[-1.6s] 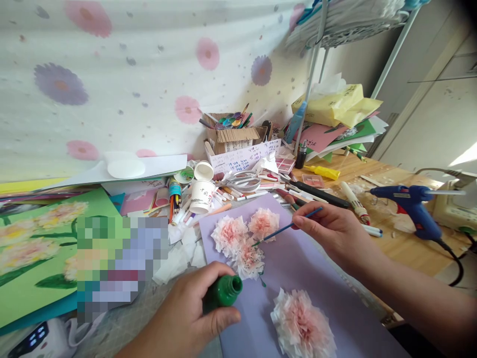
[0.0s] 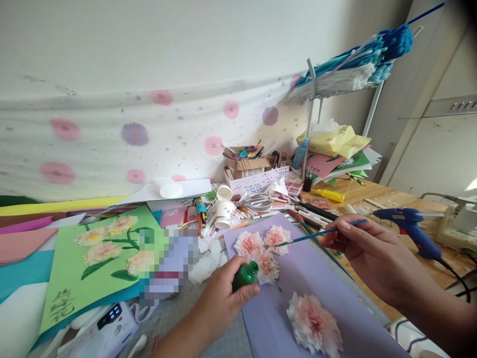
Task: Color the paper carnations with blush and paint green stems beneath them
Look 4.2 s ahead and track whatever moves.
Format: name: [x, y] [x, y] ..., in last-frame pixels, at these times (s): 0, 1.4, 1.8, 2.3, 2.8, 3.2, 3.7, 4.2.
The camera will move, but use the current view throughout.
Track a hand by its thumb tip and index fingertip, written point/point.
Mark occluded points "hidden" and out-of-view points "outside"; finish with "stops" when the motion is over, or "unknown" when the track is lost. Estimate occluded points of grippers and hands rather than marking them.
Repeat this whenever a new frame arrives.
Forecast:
green paint bottle: [245, 275] [256, 305] stops
thin blue paintbrush: [319, 234] [292, 237] stops
left hand: [263, 282]/[251, 278] [273, 323]/[261, 316] [275, 326]/[260, 317] [279, 319]/[260, 314] [281, 322]/[262, 315] [281, 320]/[266, 314] [283, 324]/[264, 316] [282, 316]/[265, 313]
right hand: [339, 221]/[336, 228] [294, 229]/[300, 236] [296, 227]/[302, 234] stops

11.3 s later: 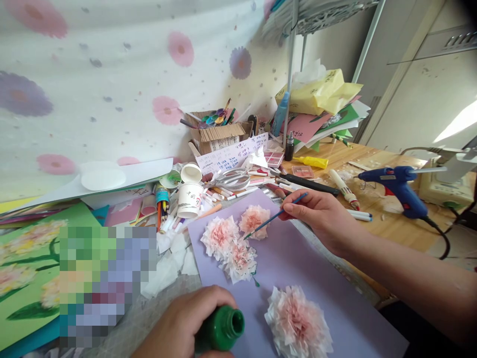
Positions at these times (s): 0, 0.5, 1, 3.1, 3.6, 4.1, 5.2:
right hand: [280, 205]/[286, 209] [280, 207]/[287, 211] [276, 206]/[284, 209] [281, 209]/[287, 208] [280, 208]/[288, 214] [279, 210]/[283, 218] [279, 217]/[283, 225]

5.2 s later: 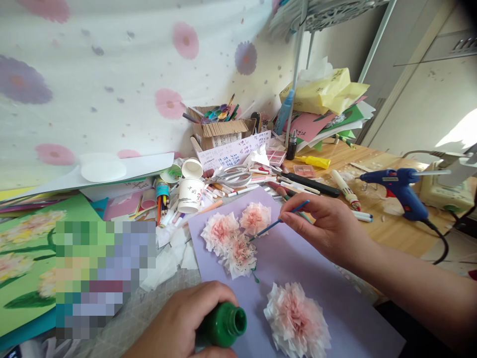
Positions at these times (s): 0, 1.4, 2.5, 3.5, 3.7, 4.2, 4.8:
left hand: outside/[233, 325] [247, 355]/[229, 334] outside/[232, 330] outside/[234, 324] stops
right hand: [282, 214]/[285, 223] [282, 222]/[284, 230] [276, 224]/[278, 231] [279, 219]/[284, 230] [283, 215]/[285, 222] [283, 207]/[286, 216] [283, 206]/[288, 215]

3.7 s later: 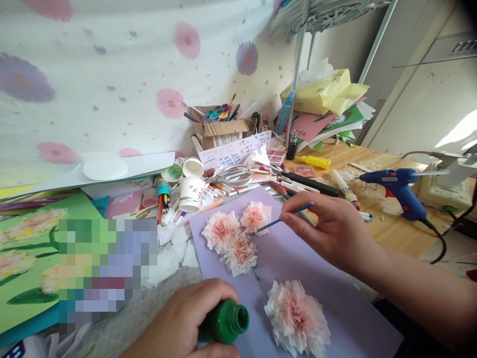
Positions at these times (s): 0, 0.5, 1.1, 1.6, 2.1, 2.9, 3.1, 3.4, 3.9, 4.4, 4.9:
green paint bottle: [225, 321] [225, 321] [225, 321] [221, 305] [223, 308] stops
thin blue paintbrush: [280, 220] [279, 216] [280, 214] [307, 244] [305, 273] [289, 210] [285, 213] [281, 215] [281, 214] [280, 212] [276, 215]
left hand: outside/[235, 322] outside/[234, 324] outside/[234, 322] [249, 328]/[232, 306] [249, 331]/[236, 304] [246, 336]/[232, 312] stops
right hand: [284, 213]/[286, 221] [283, 206]/[287, 215] [284, 205]/[288, 214] [324, 227]/[319, 233] [303, 266]/[310, 276] [291, 199]/[298, 206] [287, 202]/[293, 210] [283, 204]/[289, 212] [282, 203]/[290, 212] [283, 204]/[287, 211] [280, 208]/[282, 215]

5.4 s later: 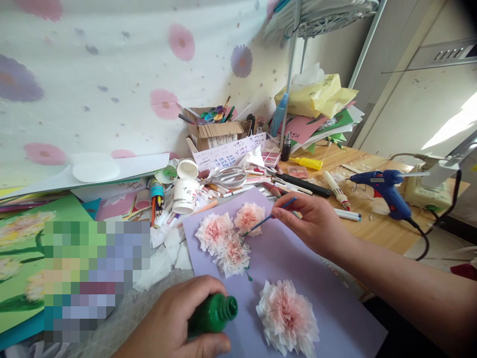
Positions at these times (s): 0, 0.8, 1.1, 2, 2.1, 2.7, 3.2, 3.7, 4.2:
thin blue paintbrush: [269, 216] [273, 215] [275, 215] [276, 215] [276, 214] [278, 211] [284, 208] [286, 202] [285, 203]
right hand: [273, 210]/[275, 216] [277, 207]/[279, 213] [279, 207]/[281, 214] [279, 207]/[282, 213] [280, 205]/[283, 213] [283, 201]/[288, 208] [286, 198]/[291, 207] [288, 189]/[294, 199] [287, 191]/[294, 201]

